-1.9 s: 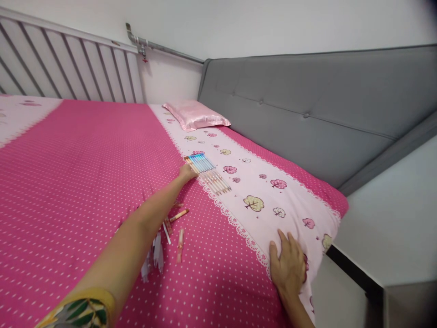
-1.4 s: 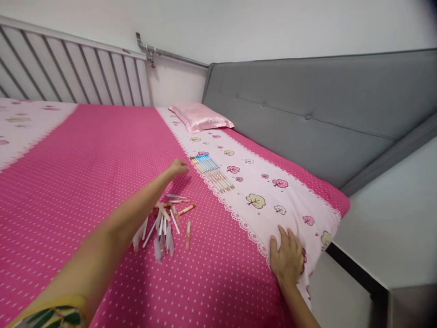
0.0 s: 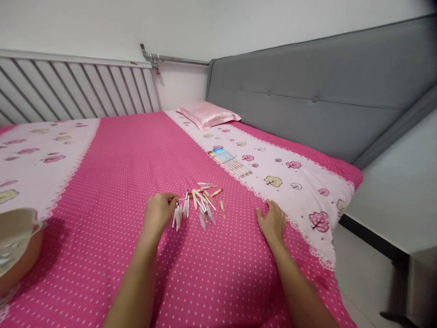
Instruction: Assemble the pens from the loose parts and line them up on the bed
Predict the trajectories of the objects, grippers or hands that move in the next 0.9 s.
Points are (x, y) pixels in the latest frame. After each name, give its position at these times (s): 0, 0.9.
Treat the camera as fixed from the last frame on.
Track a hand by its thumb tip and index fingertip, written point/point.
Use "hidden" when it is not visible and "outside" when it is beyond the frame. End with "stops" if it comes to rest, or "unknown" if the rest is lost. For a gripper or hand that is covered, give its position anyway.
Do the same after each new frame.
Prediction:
white pen refill with dark tip: (179, 199) (221, 213)
left hand: (177, 198)/(179, 200) (213, 211)/(217, 216)
right hand: (260, 209)/(267, 200) (235, 216)/(229, 214)

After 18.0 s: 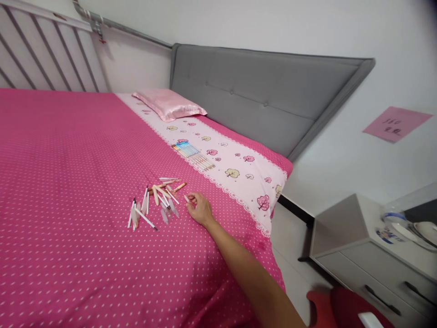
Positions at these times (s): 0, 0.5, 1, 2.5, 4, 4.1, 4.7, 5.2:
right hand: (189, 204)/(188, 196) (189, 204)/(188, 196) (188, 208)/(188, 200) (187, 210)/(188, 201) (182, 216)/(182, 207) stops

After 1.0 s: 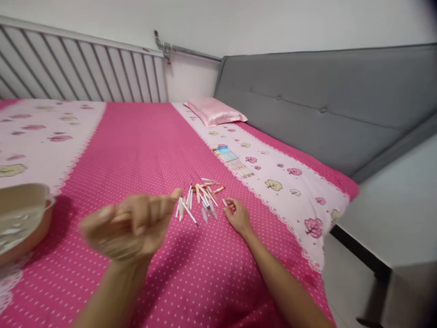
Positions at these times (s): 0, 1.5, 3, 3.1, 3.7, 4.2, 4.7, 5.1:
left hand: (122, 197)/(146, 224) (192, 197)/(170, 206) (192, 204)/(189, 197) (194, 204)/(191, 196) (197, 200)/(202, 199) (204, 206)/(204, 197) stops
right hand: (226, 208)/(226, 200) (225, 210)/(226, 202) (221, 215)/(221, 206) stops

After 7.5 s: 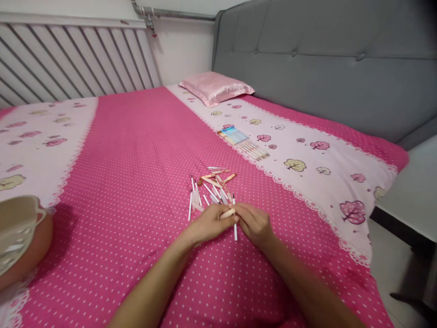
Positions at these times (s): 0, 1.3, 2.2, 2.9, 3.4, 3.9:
white pen refill with dark tip: (235, 220) (258, 192) (237, 195) (193, 177) (218, 186) (236, 193)
pale peach pen barrel: (227, 214) (231, 204) (231, 200) (195, 185) (220, 194) (233, 200)
orange pen half with brown end: (229, 178) (229, 178) (229, 178) (238, 177) (245, 176) (252, 173)
left hand: (240, 218)/(229, 225) (231, 206)/(229, 210) (234, 200)/(237, 207) (199, 184)/(204, 180) (222, 194)/(229, 195) (235, 202)/(242, 202)
right hand: (238, 215)/(228, 207) (254, 193)/(272, 177) (239, 199)/(236, 178) (229, 177)/(225, 176) (243, 177)/(244, 169) (249, 176)/(246, 169)

